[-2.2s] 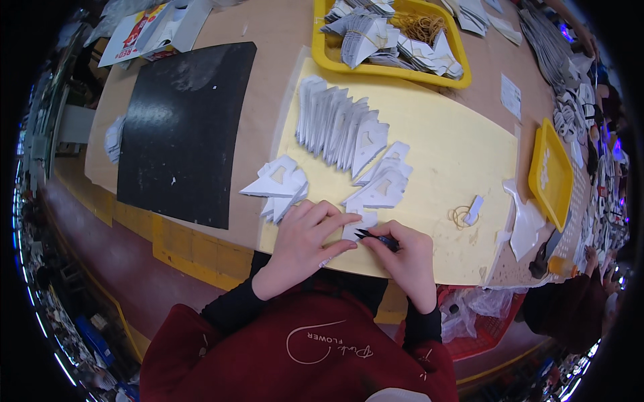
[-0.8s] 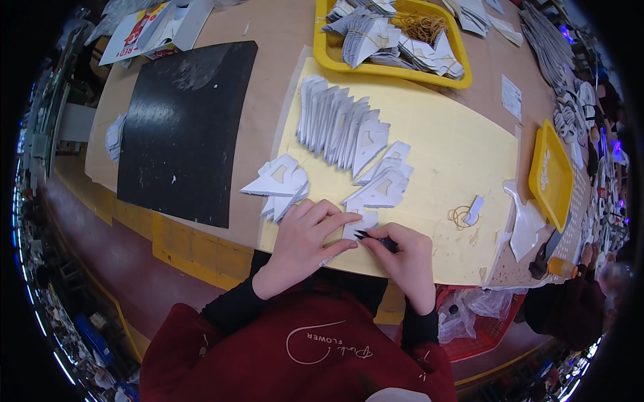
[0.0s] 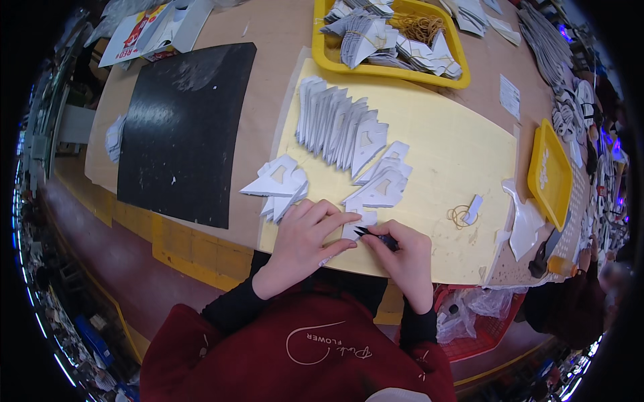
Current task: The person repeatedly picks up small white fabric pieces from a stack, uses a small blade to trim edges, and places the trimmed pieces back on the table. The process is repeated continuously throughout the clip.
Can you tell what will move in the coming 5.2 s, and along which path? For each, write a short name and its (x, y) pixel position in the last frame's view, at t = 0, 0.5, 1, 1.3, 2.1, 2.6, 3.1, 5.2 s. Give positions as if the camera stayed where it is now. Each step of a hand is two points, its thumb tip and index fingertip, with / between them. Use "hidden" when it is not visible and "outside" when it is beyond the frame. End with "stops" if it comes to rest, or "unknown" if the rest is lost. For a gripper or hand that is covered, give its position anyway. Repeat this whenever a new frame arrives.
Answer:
small black thread snips: (378, 237) (390, 231) (381, 226) (381, 226) (432, 232) (425, 234) (420, 258) (381, 261)
white fabric piece with cutout: (357, 220) (355, 216) (352, 214) (352, 214) (364, 230) (253, 186) stops
white fabric piece with cutout: hidden hidden hidden hidden (380, 190) (380, 190) (380, 213) (374, 229)
left hand: (352, 244)/(355, 218) (346, 224)/(349, 216) (341, 224)/(338, 212) (343, 223)/(338, 207) (350, 235)/(344, 220) (319, 197)/(314, 169) (362, 217)/(357, 208) (360, 243)/(361, 236)
right hand: (368, 238)/(374, 231) (371, 229)/(383, 213) (363, 223)/(378, 206) (363, 223)/(377, 206) (424, 220)/(412, 211) (444, 231)/(427, 204) (401, 250)/(407, 233) (387, 259)/(378, 242)

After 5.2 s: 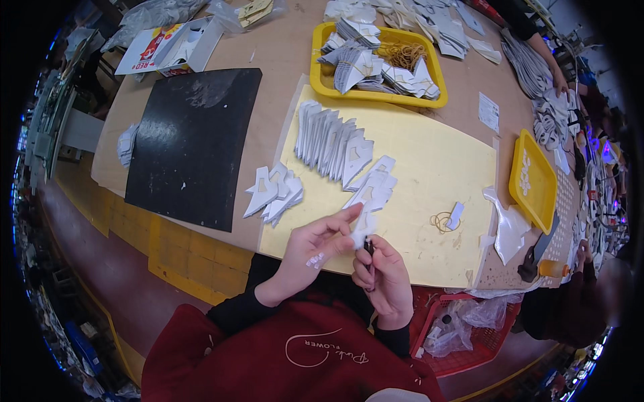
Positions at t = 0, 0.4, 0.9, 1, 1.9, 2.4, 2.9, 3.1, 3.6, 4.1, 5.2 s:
small black thread snips: (370, 257) (340, 267) (363, 257) (364, 261) (379, 250) (376, 255) (375, 258) (375, 259) (369, 254) (346, 262) (374, 263)
white fabric piece with cutout: (362, 227) (344, 210) (269, 187) stops
white fabric piece with cutout: (366, 196) (366, 196) (366, 196) (367, 195) (351, 221) (352, 225) (355, 229) (355, 229) (358, 227) (366, 217) (364, 232)
left hand: (350, 240)/(352, 235) (327, 220)/(322, 214) (345, 212)/(341, 200) (354, 209)/(351, 196) (351, 235)/(346, 233) (353, 240)/(347, 238) (354, 247)/(350, 241) (354, 247)/(351, 241) (353, 240)/(352, 238) (350, 228)/(347, 226) (348, 242)/(342, 238)
right hand: (375, 256)/(367, 240) (333, 277)/(315, 262) (354, 269)/(347, 253) (355, 271)/(349, 256) (366, 253)/(369, 232) (362, 251)/(362, 238) (362, 256)/(363, 243) (363, 256)/(363, 242) (367, 254)/(364, 237) (343, 262)/(346, 245) (352, 247)/(362, 236)

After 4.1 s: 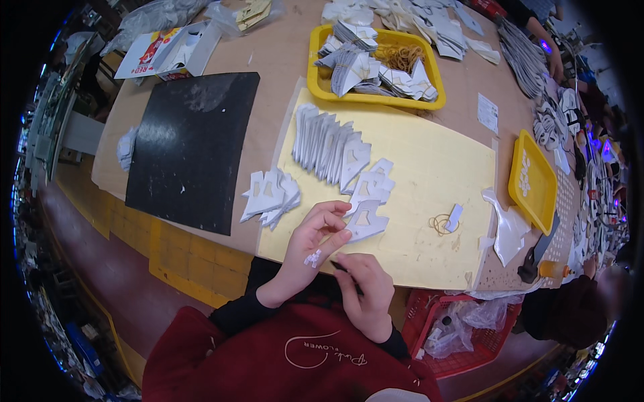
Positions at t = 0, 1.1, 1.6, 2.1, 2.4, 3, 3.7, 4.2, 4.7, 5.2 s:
small black thread snips: (343, 269) (372, 269) (373, 285) (320, 299) (303, 290) (336, 281) (386, 250) (383, 241) (385, 220) (389, 220)
white fabric piece with cutout: (363, 224) (360, 237) (358, 259) (339, 247) (326, 237) (266, 185) (266, 194) stops
left hand: (347, 235)/(345, 233) (346, 249)/(340, 245) (342, 268)/(335, 266) (325, 257)/(318, 254) (313, 246)/(306, 243) (256, 199)/(247, 183) outside outside outside/(352, 398) outside
right hand: (341, 269)/(344, 252) (350, 254)/(359, 243) (353, 276)/(358, 275) (313, 293)/(316, 288) (307, 292)/(301, 276) (335, 284)/(333, 272) (378, 249)/(377, 237) (376, 242)/(376, 229) (379, 222)/(376, 208) (385, 224)/(381, 209)

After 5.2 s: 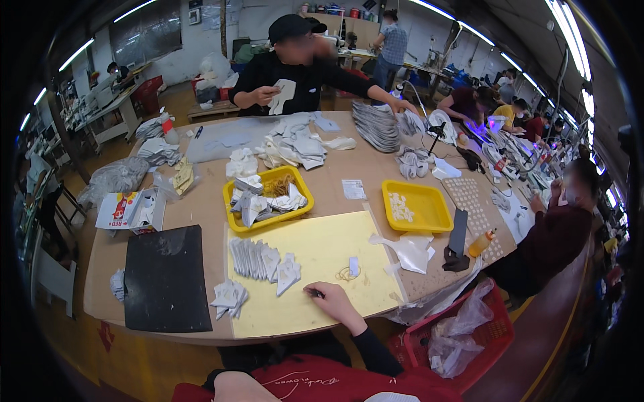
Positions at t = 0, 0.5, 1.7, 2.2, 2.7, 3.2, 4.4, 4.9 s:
left hand: (297, 383)/(313, 374) (315, 353)/(330, 346) (311, 365)/(338, 358) (289, 378)/(323, 372) (307, 309)/(316, 309) (301, 296)/(306, 294) (314, 301)/(314, 298) (314, 299)/(313, 297)
right hand: (314, 296)/(307, 288) (310, 297)/(306, 289) (313, 296)/(311, 291) (311, 296)/(307, 290) (310, 292)/(307, 287) (307, 285)/(306, 282) stops

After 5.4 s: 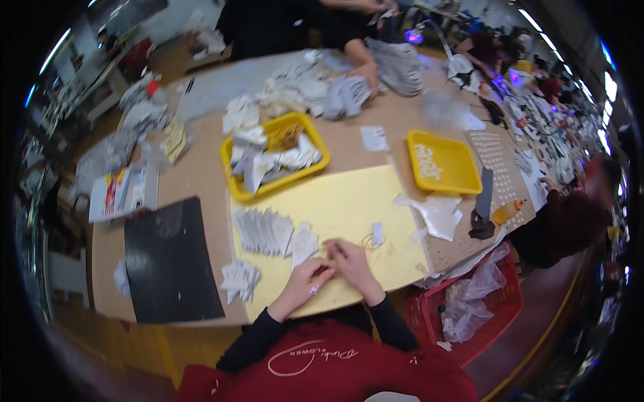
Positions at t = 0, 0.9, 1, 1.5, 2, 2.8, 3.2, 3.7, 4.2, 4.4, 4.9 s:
small black thread snips: (339, 251) (331, 258) (338, 264) (335, 255) (334, 269) (319, 279) (336, 276) (343, 282) (336, 286) (331, 282) (319, 283)
white fabric piece with cutout: (303, 247) (304, 262) (305, 268) (300, 266) (300, 269) (296, 273) (305, 271) (307, 272) (303, 271) (302, 267) (300, 274)
left hand: (332, 273)/(331, 270) (299, 287)/(296, 277) (300, 283)/(293, 271) (302, 282)/(302, 277) (305, 283)/(298, 278) (297, 282)/(295, 277) (303, 279)/(302, 275) (307, 286)/(304, 281) (303, 287)/(301, 281) (302, 285)/(301, 279) (298, 286)/(296, 280)
right hand: (334, 246)/(328, 243) (316, 261)/(320, 254) (318, 267)/(322, 263) (312, 265)/(311, 260) (312, 271)/(308, 264) (308, 283)/(310, 275) (315, 277)/(318, 270) (316, 281)/(321, 274) (315, 281)/(317, 275) stops

